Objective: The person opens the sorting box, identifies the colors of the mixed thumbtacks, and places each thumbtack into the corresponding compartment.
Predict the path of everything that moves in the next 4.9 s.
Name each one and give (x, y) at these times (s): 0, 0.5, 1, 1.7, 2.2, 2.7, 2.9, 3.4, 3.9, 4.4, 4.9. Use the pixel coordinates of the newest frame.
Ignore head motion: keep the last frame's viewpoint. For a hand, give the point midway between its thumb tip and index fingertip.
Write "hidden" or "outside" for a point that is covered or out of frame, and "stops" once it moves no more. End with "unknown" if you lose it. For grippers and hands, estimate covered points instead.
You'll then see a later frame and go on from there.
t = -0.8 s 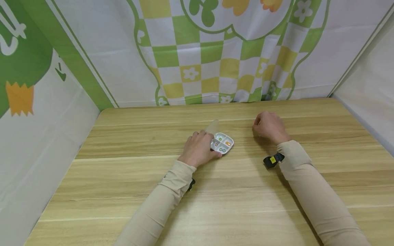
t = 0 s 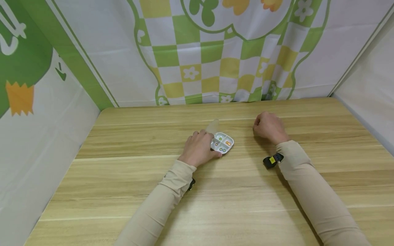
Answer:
green thumbtack: hidden hidden hidden hidden hidden (251, 128) (251, 128) (248, 126) (241, 126) (236, 129) (232, 131)
right hand: (250, 128) (250, 127) (248, 127) (248, 127) (246, 126) (246, 127) (245, 127) (242, 125) (237, 125) (231, 128) (228, 130)

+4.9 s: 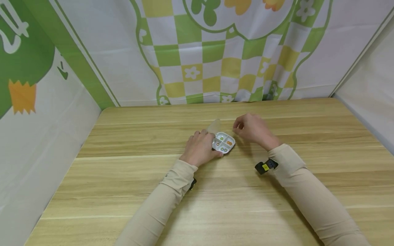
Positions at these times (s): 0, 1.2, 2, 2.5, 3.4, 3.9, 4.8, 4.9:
green thumbtack: (233, 131) (225, 134) (224, 136) stops
right hand: (229, 130) (220, 134) (219, 135) (220, 135) (220, 135) (223, 132) (229, 129) (230, 129)

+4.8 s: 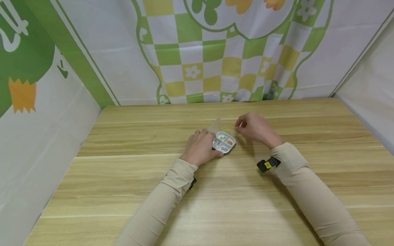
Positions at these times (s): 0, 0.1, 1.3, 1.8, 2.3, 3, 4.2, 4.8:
right hand: (229, 128) (230, 128) (242, 125) (247, 126) (249, 126) (249, 127) stops

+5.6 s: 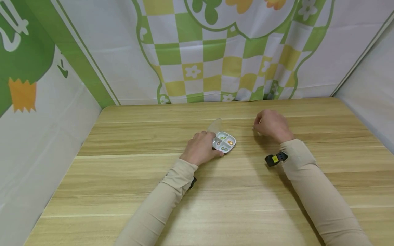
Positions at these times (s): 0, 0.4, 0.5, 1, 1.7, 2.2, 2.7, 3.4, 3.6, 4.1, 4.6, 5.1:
pink thumbtack: (253, 129) (248, 126) (247, 126) (241, 128) (231, 133) (226, 135) (221, 140) (218, 143) stops
right hand: (249, 126) (243, 126) (241, 126) (236, 128) (227, 133) (222, 136) (217, 140) (214, 142) (214, 142) (214, 142) (217, 138) (221, 132)

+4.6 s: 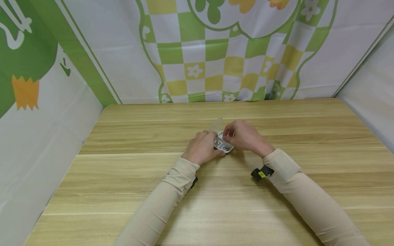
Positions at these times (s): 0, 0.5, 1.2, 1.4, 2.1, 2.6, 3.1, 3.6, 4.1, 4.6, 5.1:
right hand: (218, 138) (222, 132) (225, 127) (225, 126) (228, 120) (226, 121) (221, 121) (218, 122) (218, 127) (217, 130) (217, 134)

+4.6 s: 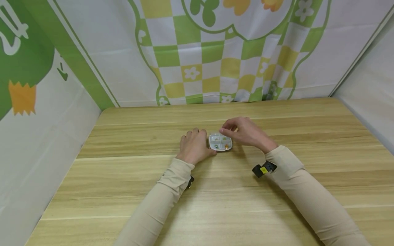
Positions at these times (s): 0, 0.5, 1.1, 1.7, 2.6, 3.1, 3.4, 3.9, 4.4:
left hand: (205, 147) (205, 147) (205, 148) (209, 144) stops
right hand: (215, 131) (215, 135) (216, 139) (217, 138) stops

